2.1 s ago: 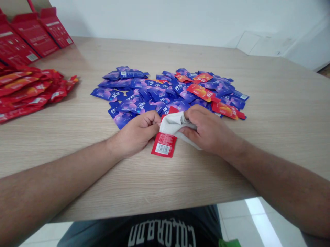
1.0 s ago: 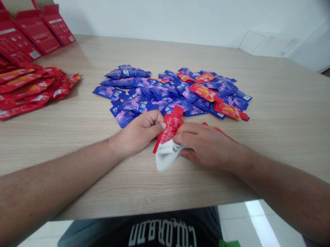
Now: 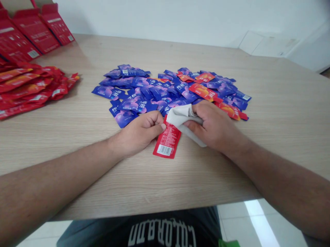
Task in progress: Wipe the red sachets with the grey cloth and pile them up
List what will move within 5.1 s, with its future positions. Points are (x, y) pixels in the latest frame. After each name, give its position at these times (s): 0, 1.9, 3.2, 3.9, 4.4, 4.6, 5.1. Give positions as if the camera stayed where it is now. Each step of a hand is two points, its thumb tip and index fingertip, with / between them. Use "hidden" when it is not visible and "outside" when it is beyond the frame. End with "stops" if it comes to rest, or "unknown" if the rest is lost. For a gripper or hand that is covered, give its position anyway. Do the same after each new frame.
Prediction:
grey cloth: (183, 119) (182, 147) hidden (211, 128) (199, 155) (198, 153) (190, 140)
red sachet: hidden hidden (230, 156) (180, 151) (176, 135) (174, 128) (170, 111)
left hand: (169, 126)/(162, 129) outside (219, 149)/(224, 141) (174, 149)/(183, 137) (183, 145)/(185, 130) (181, 141)/(183, 125) (173, 115)/(167, 115)
right hand: (183, 127)/(188, 125) (188, 150)/(181, 143) unknown

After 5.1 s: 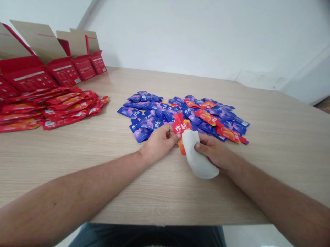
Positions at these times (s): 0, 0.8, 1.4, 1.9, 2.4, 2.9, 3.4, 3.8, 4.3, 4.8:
grey cloth: (197, 157) (204, 142) (180, 145) (175, 156) (180, 145) (188, 133) (182, 140) (182, 140) (175, 157) (174, 163)
red sachet: (182, 132) (182, 140) (179, 142) (182, 140) (181, 144) (181, 146) (179, 146) (179, 147) (180, 140) (179, 141)
left hand: (183, 134)/(177, 134) (178, 134)/(176, 139) stops
right hand: (192, 144)/(186, 142) (197, 133)/(199, 134) (186, 147)/(188, 144) (186, 151)/(185, 149) (187, 147)/(187, 145) (190, 141)/(191, 139) (188, 145)/(190, 143) (188, 145)/(190, 143) (185, 154)/(185, 152) (184, 157)/(183, 155)

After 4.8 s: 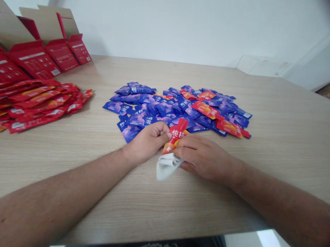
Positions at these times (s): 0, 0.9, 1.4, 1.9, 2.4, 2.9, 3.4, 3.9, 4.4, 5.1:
grey cloth: (168, 165) (169, 159) (175, 142) (174, 145) (169, 166) (169, 160) (175, 143) (181, 136) (179, 140) (182, 136)
red sachet: (174, 140) (175, 138) (174, 141) (174, 142) (174, 140) (175, 139) (174, 141) (174, 146) (174, 152) (173, 152)
left hand: (175, 134)/(169, 137) (175, 134)/(168, 137) (175, 134)/(167, 137) (175, 134)/(168, 137) (175, 134)/(168, 137) (175, 134)/(169, 137) (176, 134)/(169, 137) (177, 137)/(168, 138) (178, 142)/(170, 141) (178, 142)/(170, 142)
right hand: (180, 157)/(179, 155) (180, 156)/(179, 153) (182, 149)/(182, 144) (182, 150)/(182, 146) (180, 159)/(180, 156) (180, 157)/(180, 154) (182, 150)/(183, 145) (184, 143)/(189, 141) (185, 142)/(191, 140) (184, 139)/(192, 137)

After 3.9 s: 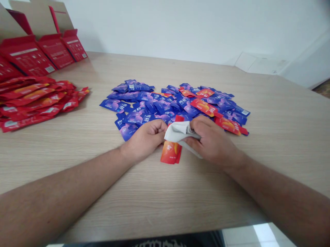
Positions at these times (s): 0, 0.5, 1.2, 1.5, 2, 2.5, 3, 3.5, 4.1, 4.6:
grey cloth: (179, 133) (177, 138) (181, 134) (166, 158) (177, 135) (170, 145) (172, 143) (179, 132) (180, 130) (168, 171)
red sachet: (173, 143) (172, 149) (172, 150) (172, 138) (170, 147) (170, 144) (170, 144) (170, 145) (171, 146) (172, 134)
left hand: (175, 134)/(167, 136) (176, 139)/(168, 139) (177, 140)/(168, 139) (174, 136)/(167, 135) (175, 136)/(167, 136) (174, 136)/(167, 136) (174, 135)/(167, 135) (174, 133)/(166, 134) (175, 136)/(167, 135) (169, 127)/(164, 128)
right hand: (182, 140)/(187, 138) (183, 139)/(189, 138) (183, 136)/(191, 134) (176, 156)/(179, 155) (181, 140)/(185, 138) (178, 145)/(183, 143) (177, 146)/(182, 144) (181, 138)/(186, 136) (183, 134)/(189, 132) (176, 168)/(177, 164)

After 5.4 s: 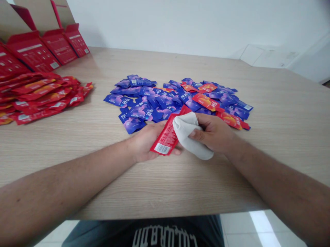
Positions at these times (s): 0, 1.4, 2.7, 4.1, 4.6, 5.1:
grey cloth: (191, 135) (178, 135) (173, 146) (179, 141) (179, 150) (179, 145)
red sachet: (169, 132) (179, 136) (178, 132) (175, 130) (175, 128) (174, 128)
left hand: (175, 124)/(179, 130) (179, 133)/(171, 132) (178, 130)/(171, 130) (175, 128)/(168, 127) (173, 125)/(166, 125) (172, 124)/(166, 124)
right hand: (184, 137)/(180, 126) (184, 133)/(193, 133) (181, 147)/(183, 144) (186, 141)/(191, 140) (186, 144)/(189, 144) (184, 143)/(189, 142)

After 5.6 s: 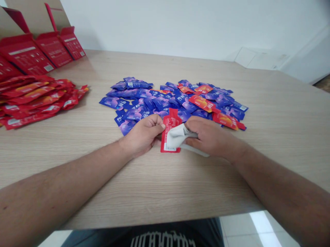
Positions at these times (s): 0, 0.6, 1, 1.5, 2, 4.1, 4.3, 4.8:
grey cloth: (179, 137) (179, 133) (182, 129) (188, 122) (185, 125) hidden (186, 158) (181, 158)
red sachet: (171, 130) (173, 138) (173, 144) (174, 144) (174, 145) hidden hidden hidden
left hand: (170, 127)/(163, 127) (172, 133)/(166, 133) (172, 137)/(166, 136) (171, 139)/(166, 139) (172, 139)/(167, 139) outside (49, 76)/(53, 78) (153, 86)/(155, 86)
right hand: (182, 140)/(188, 138) (180, 136)/(188, 135) (182, 131)/(191, 130) (184, 126)/(192, 125) (184, 127)/(192, 125) unknown

